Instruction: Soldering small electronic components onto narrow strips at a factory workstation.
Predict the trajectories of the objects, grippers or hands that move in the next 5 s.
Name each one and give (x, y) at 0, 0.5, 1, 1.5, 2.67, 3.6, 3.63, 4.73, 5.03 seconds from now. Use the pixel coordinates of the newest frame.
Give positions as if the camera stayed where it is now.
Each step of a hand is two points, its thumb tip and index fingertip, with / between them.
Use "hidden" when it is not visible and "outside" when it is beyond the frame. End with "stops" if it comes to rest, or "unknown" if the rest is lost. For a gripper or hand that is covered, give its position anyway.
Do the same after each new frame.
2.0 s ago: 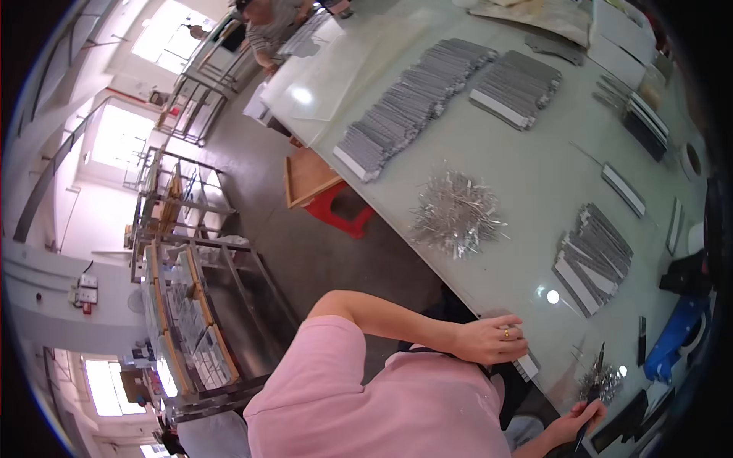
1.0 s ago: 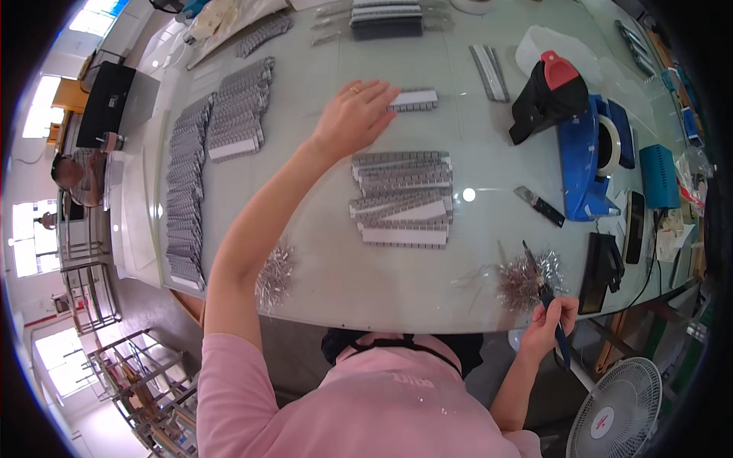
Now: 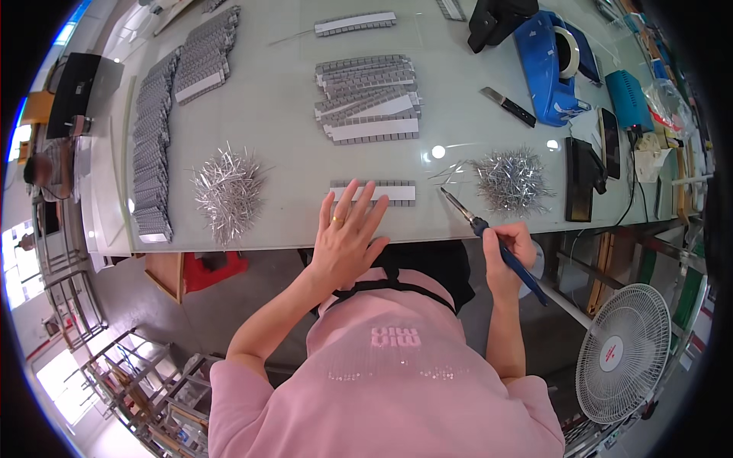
blue soldering iron: (490, 238) (485, 236) (484, 236) (473, 238) (417, 231) (422, 215) (434, 211) (476, 229) (480, 219)
gray and white strip: (373, 194) (382, 194) (388, 190) (384, 190) (390, 189) (390, 189) (390, 189) (388, 229) (385, 233)
left hand: (382, 239)/(384, 199) (389, 240)/(395, 201) (393, 237)/(401, 197) (392, 237)/(396, 196) (350, 231)/(339, 198) (364, 252)/(362, 233) (371, 252)/(368, 231) (381, 248)/(393, 227) (373, 247)/(387, 231)
right hand: (488, 231)/(496, 235) (479, 226)/(489, 232) (480, 227)/(489, 232) (464, 232)/(476, 233) (410, 229)/(424, 224) (412, 211)/(422, 208) (426, 207)/(434, 205) (469, 234)/(485, 222) (466, 225)/(487, 224)

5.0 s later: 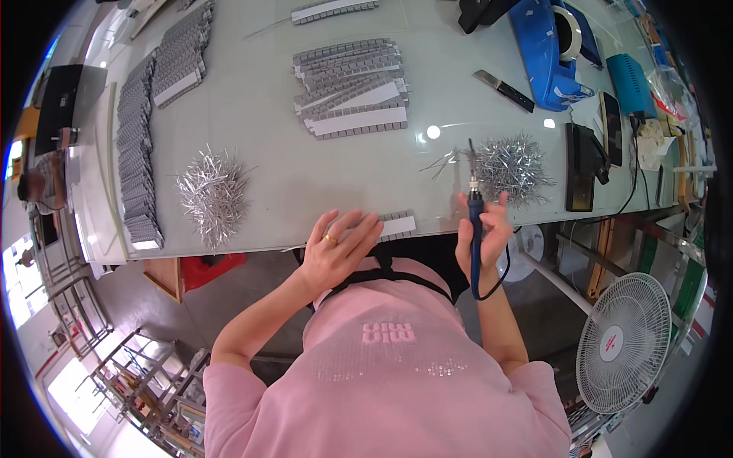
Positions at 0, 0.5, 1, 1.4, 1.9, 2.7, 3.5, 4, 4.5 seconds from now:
blue soldering iron: (475, 212) (511, 198) (505, 195) (502, 198) (502, 199) (502, 196) (450, 216) (446, 206) (475, 239)
gray and white strip: (376, 229) (346, 57) (341, 13) (343, 17) (337, 15) (331, 9) stops
gray and white strip: (360, 121) (360, 121) (360, 121) (360, 121) (360, 121) (360, 121) (359, 188) (363, 190) (367, 185)
left hand: (364, 242)/(378, 227) (319, 83)/(331, 61) (341, 22)/(348, 5) (370, 24)/(383, 2) (361, 25)/(375, 2) (341, 129)/(355, 98) (361, 232)/(364, 193) (366, 231)/(371, 194) (370, 230)/(376, 192)
right hand: (461, 219)/(483, 217) (504, 201)/(525, 196) (494, 206)/(512, 207) (491, 209)/(510, 210) (490, 209)/(510, 208) (491, 201)/(511, 200) (437, 217)/(458, 211) (433, 202)/(459, 192) (468, 235)/(478, 232)

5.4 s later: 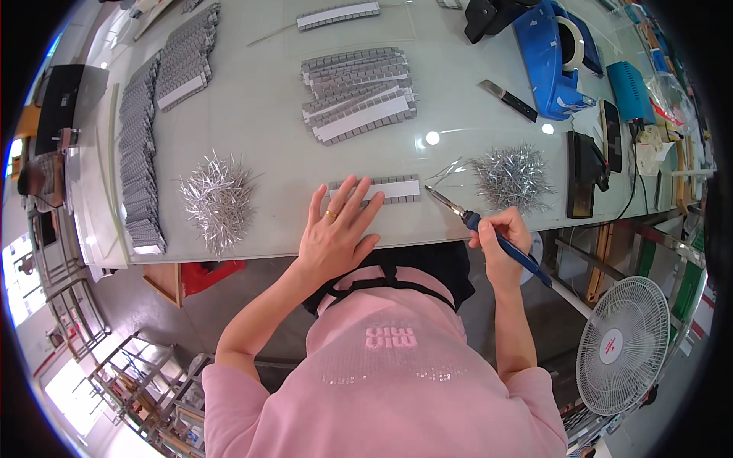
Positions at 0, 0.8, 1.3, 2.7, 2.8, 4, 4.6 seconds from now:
blue soldering iron: (486, 232) (504, 228) (439, 227) (387, 238) (387, 240) (511, 217) (530, 213)
gray and white strip: hidden (377, 190) (377, 190) (377, 190) (377, 190) (383, 238) (331, 8)
right hand: (481, 223)/(486, 226) (508, 226)/(511, 222) (440, 227)/(448, 220) (378, 234)/(384, 228) (379, 237)/(382, 230) (518, 211)/(518, 207) (538, 212)/(539, 209)

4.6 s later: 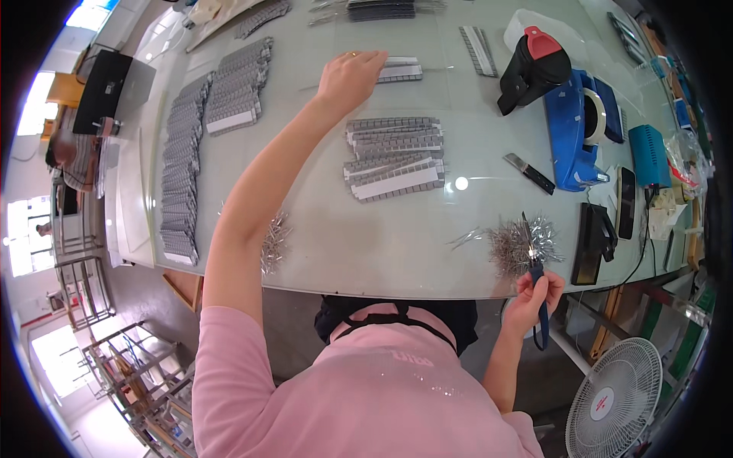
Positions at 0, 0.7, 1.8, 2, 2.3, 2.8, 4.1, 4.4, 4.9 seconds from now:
blue soldering iron: (537, 278) (529, 277) (519, 289) (517, 291) (525, 296) (520, 296) (482, 304) (478, 307) (508, 297)
gray and white strip: (396, 182) (399, 177) (390, 253) (389, 254) (389, 254) (389, 254) hidden (403, 244) (405, 247)
left hand: (379, 68)/(385, 57) (400, 188)/(404, 157) (384, 261)/(396, 244) (435, 267)/(450, 245) (440, 268)/(458, 247) (443, 280)/(454, 249) unknown

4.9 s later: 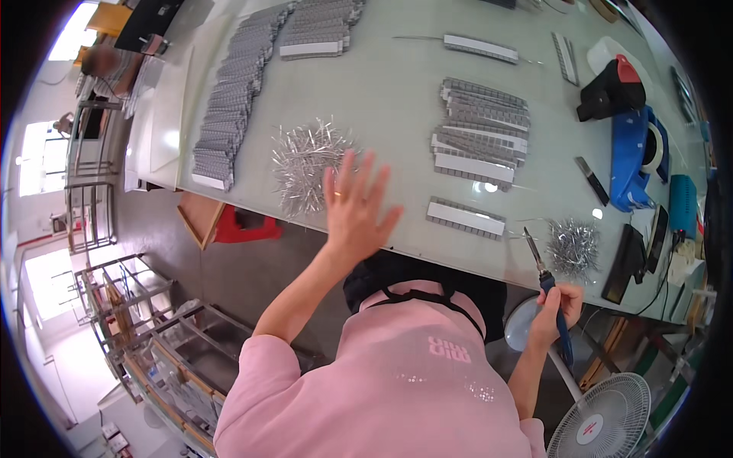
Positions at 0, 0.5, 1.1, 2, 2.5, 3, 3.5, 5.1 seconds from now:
blue soldering iron: (550, 291) (512, 273) (484, 268) (461, 263) (545, 264) (557, 282) (557, 257) (555, 277)
left hand: (402, 213)/(395, 173) (398, 231)/(391, 190) (409, 240)/(410, 204) (402, 231)/(397, 196) (460, 273)/(469, 221) (468, 276)/(481, 219) (468, 267)/(478, 212) (465, 271)/(478, 217)
right hand: (553, 288)/(556, 290) (513, 268)/(521, 270) (477, 261)/(488, 261) (453, 255)/(461, 255) (547, 262)/(552, 262) (562, 270)/(561, 271) (569, 256)/(562, 261) (562, 273)/(562, 275)

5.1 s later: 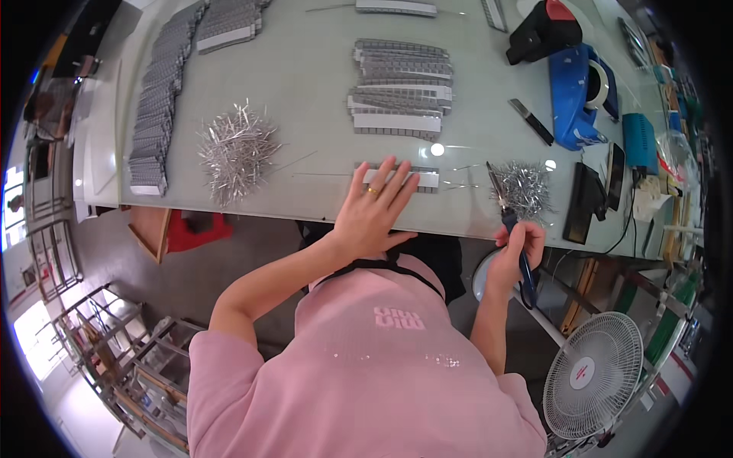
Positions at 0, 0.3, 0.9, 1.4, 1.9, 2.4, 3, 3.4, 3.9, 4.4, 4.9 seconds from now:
blue soldering iron: (512, 229) (512, 233) (515, 242) (513, 241) (513, 244) (510, 235) (528, 222) (519, 219) (523, 231) (526, 241) (520, 244)
gray and white strip: (396, 179) (401, 180) (397, 181) (397, 179) (386, 183) (372, 220) (410, 27) (409, 11) stops
gray and white strip: (396, 123) (396, 123) (396, 123) (396, 123) (396, 123) (396, 123) (396, 123) (396, 123) (396, 123) (396, 123) (403, 139)
left hand: (415, 236)/(419, 178) (418, 238)/(421, 181) (452, 241)/(448, 193) (456, 234)/(448, 189) (409, 234)/(401, 174) (364, 233)/(385, 216) (401, 43)/(418, 29) (403, 25)/(418, 12) (425, 254)/(444, 218) (398, 161)/(411, 128) (389, 152)/(404, 125)
right hand: (519, 224)/(519, 227) (516, 227)/(518, 230) (518, 238)/(522, 240) (517, 237)/(520, 240) (516, 241)/(520, 242) (518, 231)/(517, 234) (534, 220)/(533, 224) (522, 217)/(526, 219) (528, 230)/(530, 230) (531, 238)/(533, 240) (524, 240)/(527, 242)

